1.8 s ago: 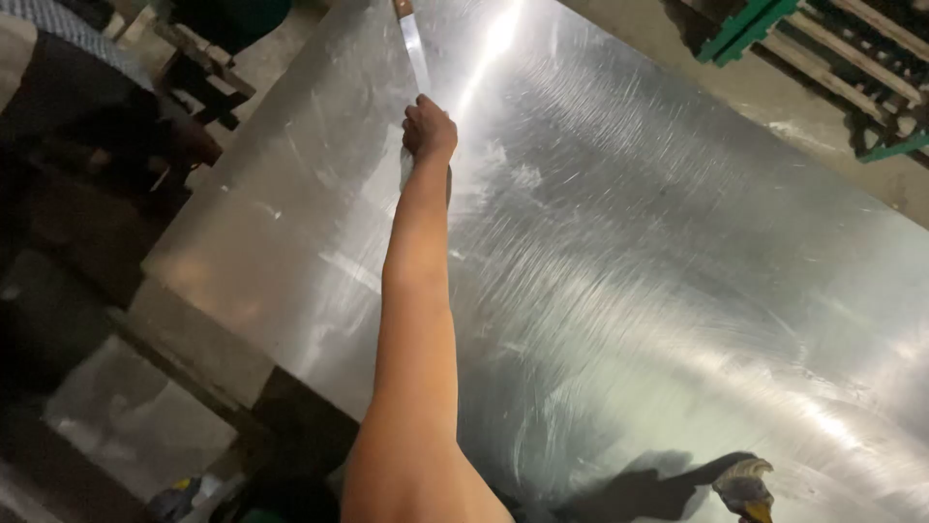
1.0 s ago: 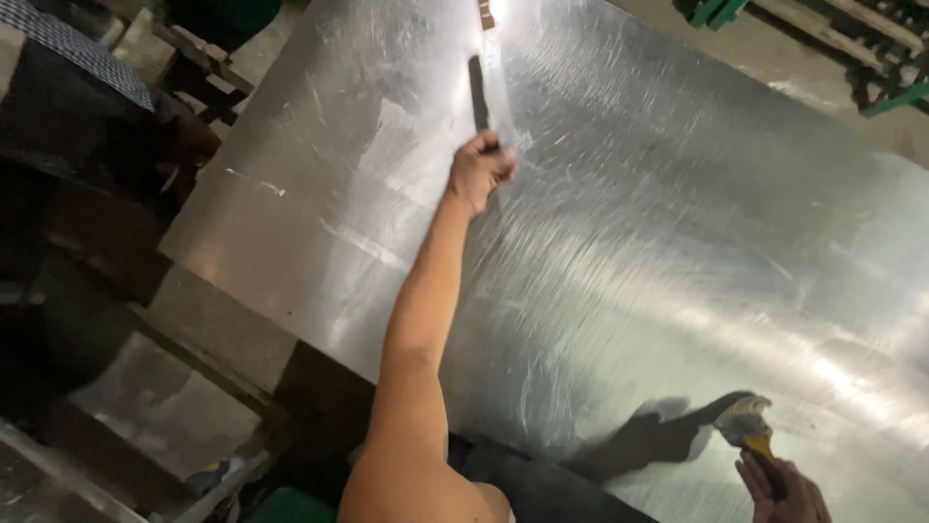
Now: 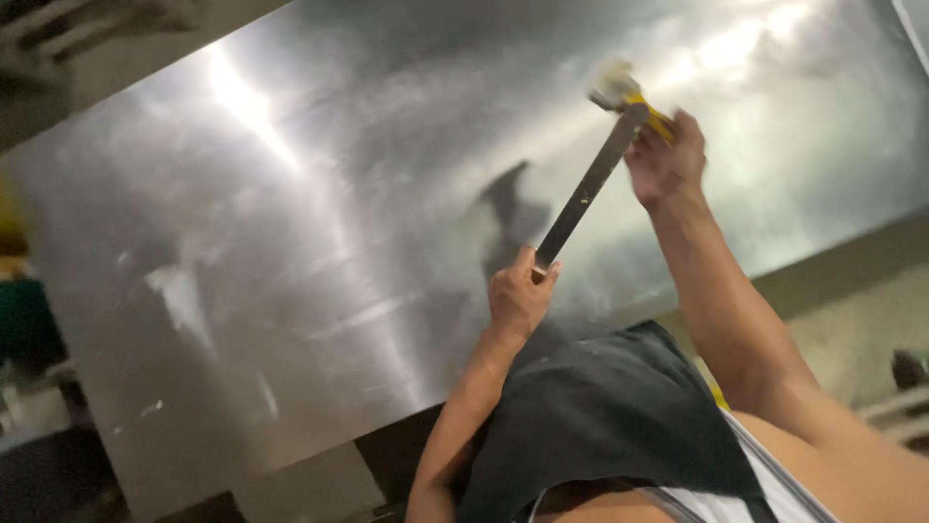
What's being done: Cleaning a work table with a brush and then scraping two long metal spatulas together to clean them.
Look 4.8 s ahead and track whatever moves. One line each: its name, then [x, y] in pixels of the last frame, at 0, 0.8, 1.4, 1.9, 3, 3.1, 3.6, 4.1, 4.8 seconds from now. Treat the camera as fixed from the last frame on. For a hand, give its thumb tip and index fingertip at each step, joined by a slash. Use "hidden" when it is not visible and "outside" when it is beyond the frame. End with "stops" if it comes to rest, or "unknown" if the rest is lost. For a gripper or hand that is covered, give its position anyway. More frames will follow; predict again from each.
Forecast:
yellow-handled brush: [630, 99] [611, 99] [567, 210] [576, 96] outside outside [345, 8] stops
long metal spatula with light wooden handle: [578, 206] [605, 238] [439, 295] [337, 394] [430, 406] [434, 406] [444, 351] [438, 307] [473, 322]
left hand: [560, 264]/[536, 261] [583, 306]/[552, 306] [474, 301]/[448, 299] [399, 392]/[375, 396] [487, 415]/[465, 420] [489, 410]/[468, 416] [494, 361]/[490, 362] [478, 326]/[462, 323] [508, 328]/[502, 330]
right hand: [688, 118]/[658, 115] [663, 104]/[622, 108] [599, 199]/[591, 206] [601, 88]/[599, 88] outside outside [520, 85]/[500, 41] [469, 312]/[483, 311] [447, 280]/[453, 272]

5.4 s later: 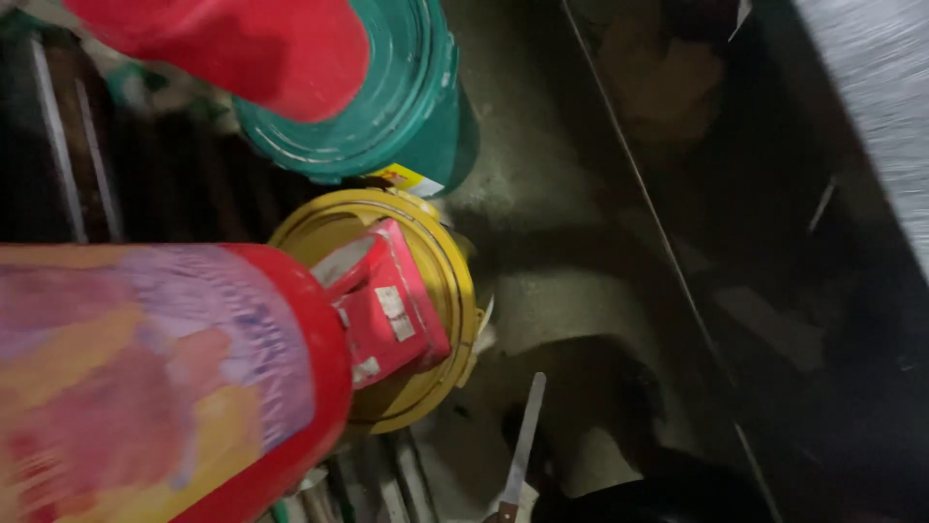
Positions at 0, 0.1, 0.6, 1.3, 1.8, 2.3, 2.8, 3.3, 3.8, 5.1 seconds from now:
long metal spatula with light wooden handle: [560, 457] [561, 471] outside outside outside hidden hidden hidden hidden hidden
right hand: [658, 258]/[645, 251] [680, 261]/[664, 253] [882, 404]/[846, 385] outside outside outside outside outside outside outside

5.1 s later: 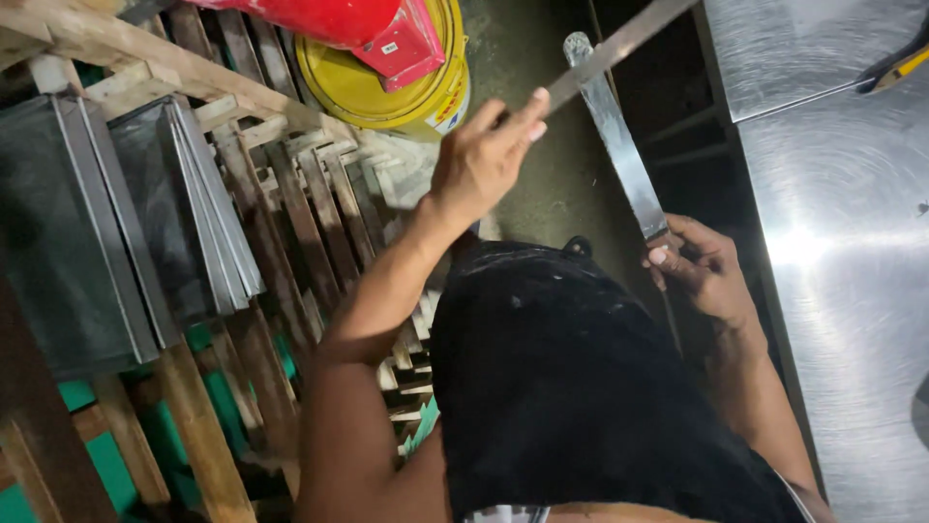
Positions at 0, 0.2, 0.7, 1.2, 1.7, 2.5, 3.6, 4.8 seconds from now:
long metal spatula with light wooden handle: [602, 58] [605, 46] [610, 43] [634, 73] [528, 22] [713, 197] [712, 186] [765, 192]
long metal spatula with dark wooden handle: [621, 151] [622, 154] [630, 149] [631, 159] [662, 155] [650, 121] [642, 126] [654, 130]
left hand: [541, 138]/[547, 99] [542, 131]/[555, 94] [545, 116]/[552, 81] [549, 128]/[558, 87] [508, 91]/[506, 57] [616, 237]/[634, 204] [614, 212]/[609, 214] [635, 231]/[655, 200]
right hand: [653, 254]/[644, 225] [655, 257]/[646, 226] [657, 255]/[651, 224] [657, 255]/[651, 222] [673, 251]/[673, 222] [642, 224]/[652, 216] [667, 228]/[670, 205] [665, 222]/[674, 199]

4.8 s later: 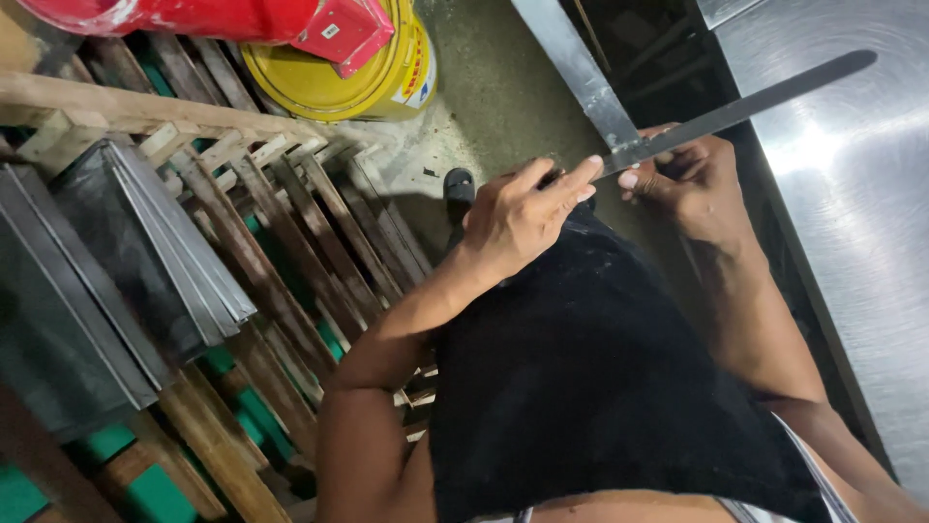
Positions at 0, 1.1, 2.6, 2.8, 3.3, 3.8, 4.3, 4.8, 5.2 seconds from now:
long metal spatula with light wooden handle: [711, 122] [703, 120] [627, 53] [564, 14] [561, 6] [580, 19] [531, 54] [464, 23] [515, 50]
long metal spatula with dark wooden handle: [585, 81] [565, 86] [599, 102] [597, 98] [600, 101] [608, 116] [610, 83] [607, 109] [604, 81]
left hand: [588, 194]/[599, 158] [583, 190]/[594, 161] [542, 141]/[540, 99] [513, 107]/[510, 61] [497, 91]/[505, 48] [503, 104]/[497, 64] [504, 125]/[494, 106] [459, 100]/[443, 64] [490, 144]/[470, 114]
right hand: [620, 176]/[624, 150] [619, 177]/[624, 148] [637, 194]/[636, 175] [643, 203]/[642, 182] [641, 206]/[639, 184] [651, 199]/[636, 194] [632, 180]/[626, 145] [638, 207]/[631, 187] [648, 171]/[649, 145]

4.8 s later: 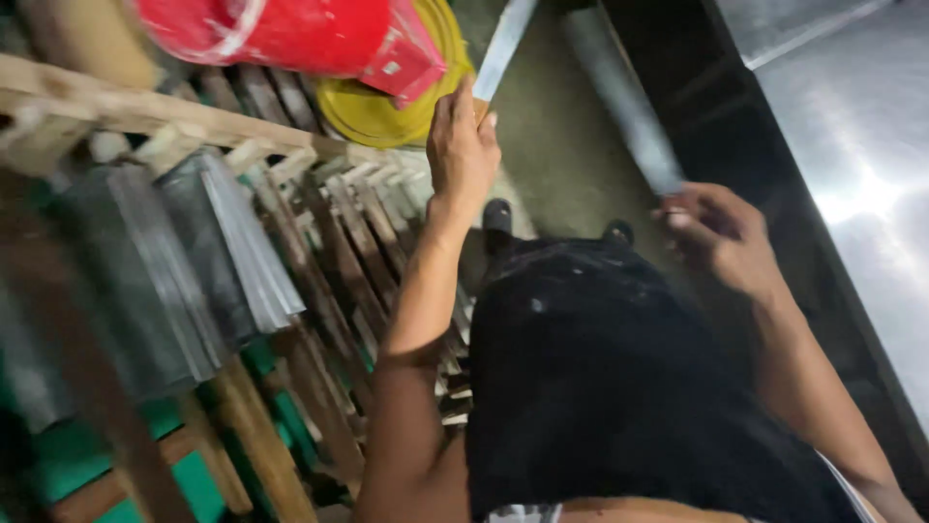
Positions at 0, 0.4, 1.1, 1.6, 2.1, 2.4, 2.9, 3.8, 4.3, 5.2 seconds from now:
long metal spatula with light wooden handle: [502, 48] [550, 72] [607, 99] [619, 81] [610, 80] [624, 81] [621, 67] stops
long metal spatula with dark wooden handle: [639, 128] [636, 101] [597, 126] [604, 136] outside [696, 16] [678, 29] [561, 135] [599, 68] [589, 138]
left hand: [495, 118]/[481, 85] [523, 160]/[505, 131] [556, 182]/[538, 152] [553, 182]/[534, 155] [545, 184]/[529, 157] [545, 179]/[528, 155] [550, 173]/[535, 141] stops
right hand: [669, 223]/[661, 204] [679, 188]/[680, 163] [642, 202]/[634, 157] [671, 177]/[663, 128] [750, 93]/[745, 46] [764, 83]/[761, 41] [704, 137]/[706, 83] [630, 199]/[618, 154] [647, 167]/[645, 122] [646, 210]/[630, 162]

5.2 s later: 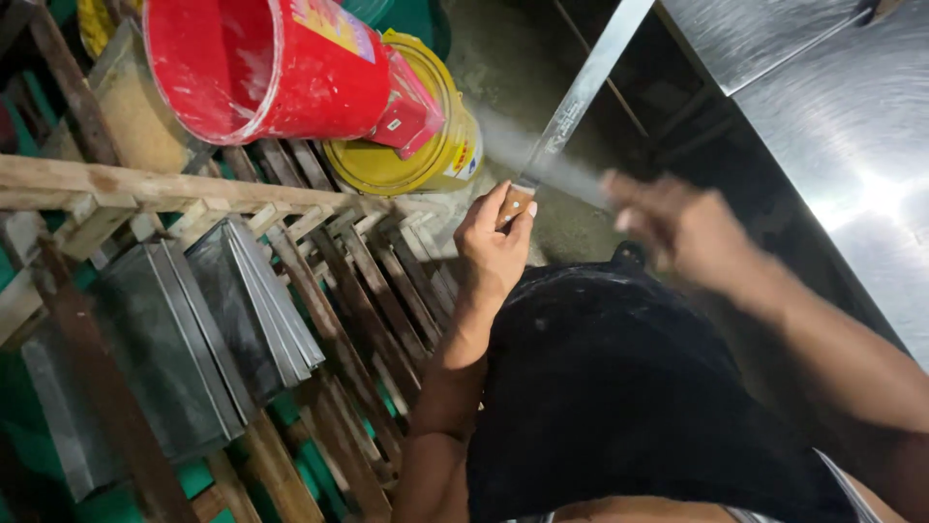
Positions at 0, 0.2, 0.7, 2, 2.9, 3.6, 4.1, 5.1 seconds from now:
long metal spatula with light wooden handle: [573, 108] [578, 124] [560, 119] [579, 116] [531, 134] [542, 139] [528, 140] [556, 157]
long metal spatula with dark wooden handle: [559, 174] [554, 182] [542, 205] [587, 99] [560, 99] [557, 110] outside outside
left hand: [531, 206]/[509, 180] [528, 215]/[505, 188] [528, 207]/[533, 183] [540, 216]/[545, 212] [519, 223]/[525, 222] [522, 228]/[526, 218] [517, 225]/[520, 219] [532, 245]/[532, 249]
right hand: [621, 236]/[600, 192] [754, 95]/[745, 63] [627, 241]/[614, 199] [700, 137]/[682, 102] [650, 156]/[629, 117] [648, 143]/[630, 116] [726, 52]/[720, 34] [687, 80]/[681, 48]

